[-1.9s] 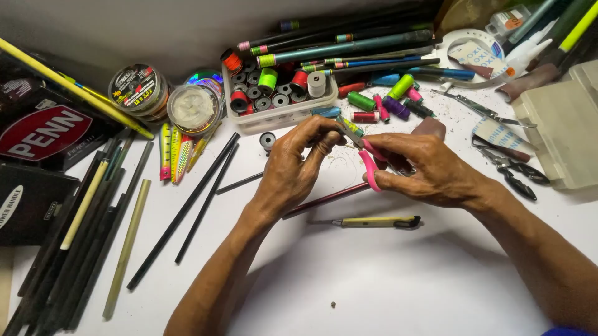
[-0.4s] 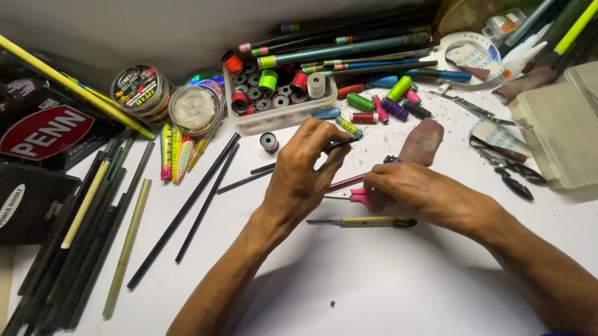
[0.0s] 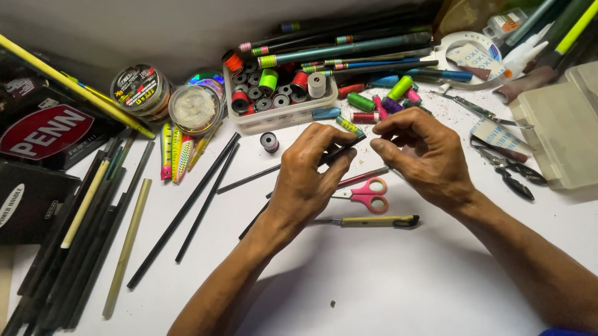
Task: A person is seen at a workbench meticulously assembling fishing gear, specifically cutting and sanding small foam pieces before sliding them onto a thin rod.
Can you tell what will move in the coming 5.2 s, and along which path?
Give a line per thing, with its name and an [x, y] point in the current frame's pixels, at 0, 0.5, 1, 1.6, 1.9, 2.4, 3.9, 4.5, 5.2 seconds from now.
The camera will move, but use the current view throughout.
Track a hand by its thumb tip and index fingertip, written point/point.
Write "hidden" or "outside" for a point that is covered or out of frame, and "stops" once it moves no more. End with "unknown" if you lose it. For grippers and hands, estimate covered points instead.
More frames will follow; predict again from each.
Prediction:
reddish-brown sandpaper piece: [431, 130] [431, 130] [431, 130] [431, 130] [431, 130] hidden [371, 127] [354, 135] [353, 134]
left hand: [353, 150]/[356, 137] [357, 153]/[356, 142] [356, 153]/[356, 142] [355, 154]/[355, 143] [355, 154]/[355, 143] [344, 135]/[343, 130] [344, 134]/[345, 130] [342, 134]/[340, 133] [344, 137]/[341, 136]
right hand: [376, 145]/[378, 129] [370, 147]/[370, 136] [369, 146]/[371, 133] [369, 147]/[370, 136] [369, 147]/[370, 134] [391, 126]/[391, 122] [364, 143]/[362, 127] [357, 144]/[342, 119] [354, 149]/[342, 120]

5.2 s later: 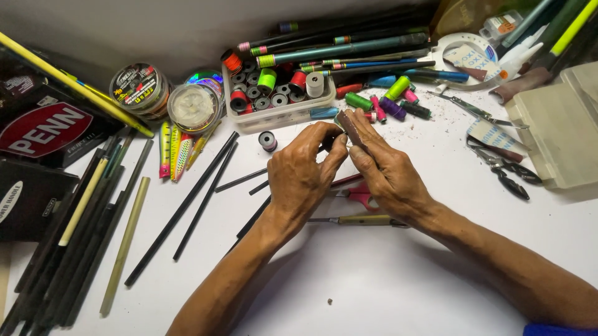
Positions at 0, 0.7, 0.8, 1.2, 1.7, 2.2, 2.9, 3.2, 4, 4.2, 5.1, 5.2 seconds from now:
short thin black rod: [320, 149] [316, 151] [316, 152] [316, 155] [317, 155] [314, 153] [315, 151] [317, 154] [318, 153] [318, 154] [307, 153] [308, 153]
reddish-brown sandpaper piece: [349, 130] [348, 131] [346, 131] [345, 132] [342, 129] [343, 131] [343, 131] [344, 132] [342, 130] [342, 130] [355, 117] [340, 127]
right hand: [352, 148]/[340, 119] [351, 152]/[340, 120] [349, 153]/[338, 120] [348, 152]/[337, 120] [348, 149]/[335, 116] [348, 152]/[337, 121] [347, 154]/[337, 121] [349, 153]/[337, 121] [350, 152]/[338, 118] [350, 154]/[338, 118] [366, 138]/[355, 100] [356, 149]/[340, 113]

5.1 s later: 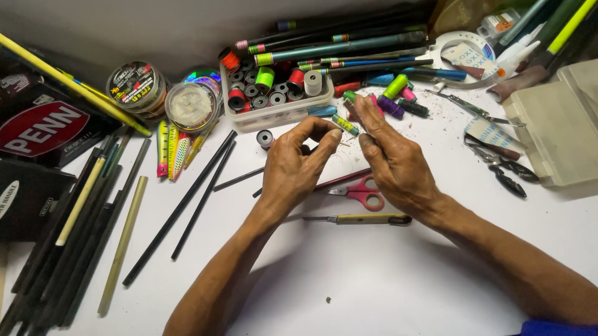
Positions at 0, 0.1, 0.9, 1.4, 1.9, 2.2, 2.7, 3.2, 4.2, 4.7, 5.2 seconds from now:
short thin black rod: [306, 151] [307, 151] hidden hidden hidden hidden hidden hidden [328, 157] [332, 155] [327, 158]
reddish-brown sandpaper piece: [353, 116] [339, 125] [342, 129] [338, 125] [345, 126] [340, 126] [338, 126] [346, 118] [341, 122] [341, 126] [349, 118]
left hand: [339, 134]/[341, 136] [341, 135]/[341, 138] [333, 128]/[338, 134] [332, 128]/[337, 133] [328, 125]/[334, 131] [333, 127]/[339, 136] [334, 127]/[346, 136] [332, 126]/[339, 141] [333, 129]/[346, 137] [336, 132]/[348, 142] [331, 131]/[349, 137]
right hand: [365, 137]/[354, 99] [355, 148]/[338, 111] [354, 148]/[338, 116] [356, 144]/[336, 110] [364, 145]/[344, 112] [359, 145]/[338, 115] [356, 145]/[334, 119] [364, 139]/[347, 109] [368, 140]/[343, 114] [361, 148]/[344, 115] [367, 136]/[344, 104]

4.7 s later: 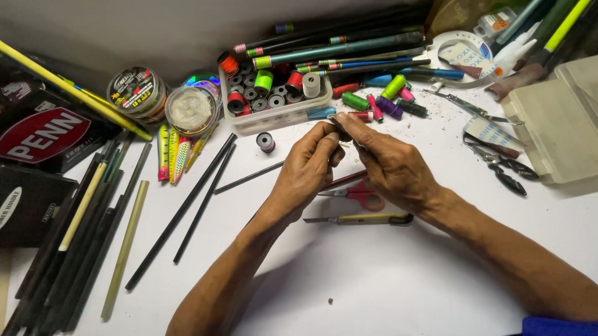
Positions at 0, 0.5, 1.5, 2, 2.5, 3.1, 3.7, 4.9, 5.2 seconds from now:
short thin black rod: [332, 157] [327, 160] [328, 162] [324, 167] [328, 175] [328, 146] [321, 124] [335, 143] [336, 145]
reddish-brown sandpaper piece: [340, 128] [346, 119] [342, 124] [340, 119] [388, 112] [395, 121] [405, 136] stops
left hand: [335, 134]/[348, 144] [331, 133]/[349, 139] [331, 134]/[349, 140] [331, 133]/[351, 141] [329, 129]/[349, 130] [304, 107]/[317, 98] [287, 86]/[302, 78] [329, 116]/[337, 96] [332, 118]/[341, 100]
right hand: [360, 149]/[343, 118] [366, 138]/[343, 106] [362, 145]/[338, 119] [363, 141]/[341, 112] [399, 117]/[403, 114] [396, 122]/[394, 114] [350, 155]/[343, 174] [341, 191]/[332, 197] [339, 189]/[332, 195]

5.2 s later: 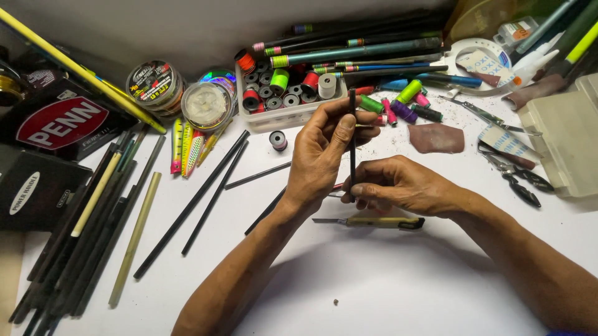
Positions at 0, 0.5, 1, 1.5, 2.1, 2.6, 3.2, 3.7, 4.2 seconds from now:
short thin black rod: [352, 147] [335, 160] [334, 163] [340, 169] [342, 183] [344, 178] stops
reddish-brown sandpaper piece: [436, 139] [436, 139] [425, 140] [395, 111] [385, 138] [392, 127] [389, 122] [392, 140] [396, 134]
left hand: [351, 119]/[361, 102] [339, 121]/[357, 112] [337, 127]/[354, 114] [345, 138]/[355, 120] [353, 147]/[368, 132] [352, 148]/[367, 133] [349, 149]/[367, 135] [350, 151]/[371, 136] [353, 151]/[372, 133]
right hand: [353, 190]/[344, 196] [419, 131]/[423, 109] [430, 147]/[448, 122] [399, 119]/[398, 108] [378, 146]/[367, 136] [387, 138]/[372, 126] [387, 129]/[370, 116] [375, 145]/[357, 132] [382, 147]/[364, 132]

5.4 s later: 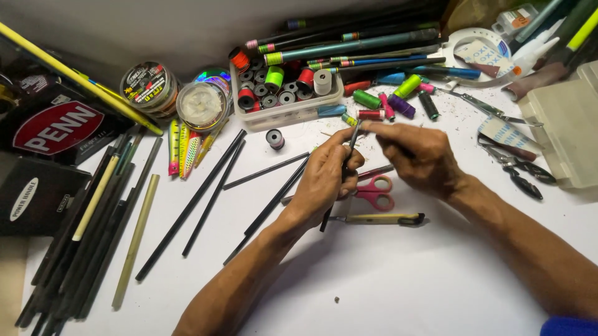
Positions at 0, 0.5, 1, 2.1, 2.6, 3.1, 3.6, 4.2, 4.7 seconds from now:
reddish-brown sandpaper piece: [381, 136] [375, 117] [381, 139] [383, 112] [379, 131] [369, 145] [378, 130] [371, 149] [379, 114]
right hand: [381, 140]/[361, 125] [389, 121]/[373, 111] [379, 141]/[360, 129] [390, 122]/[375, 117] [384, 136]/[365, 127] [375, 148]/[356, 139] [383, 136]/[365, 125] [376, 152]/[360, 141] [387, 125]/[372, 113]

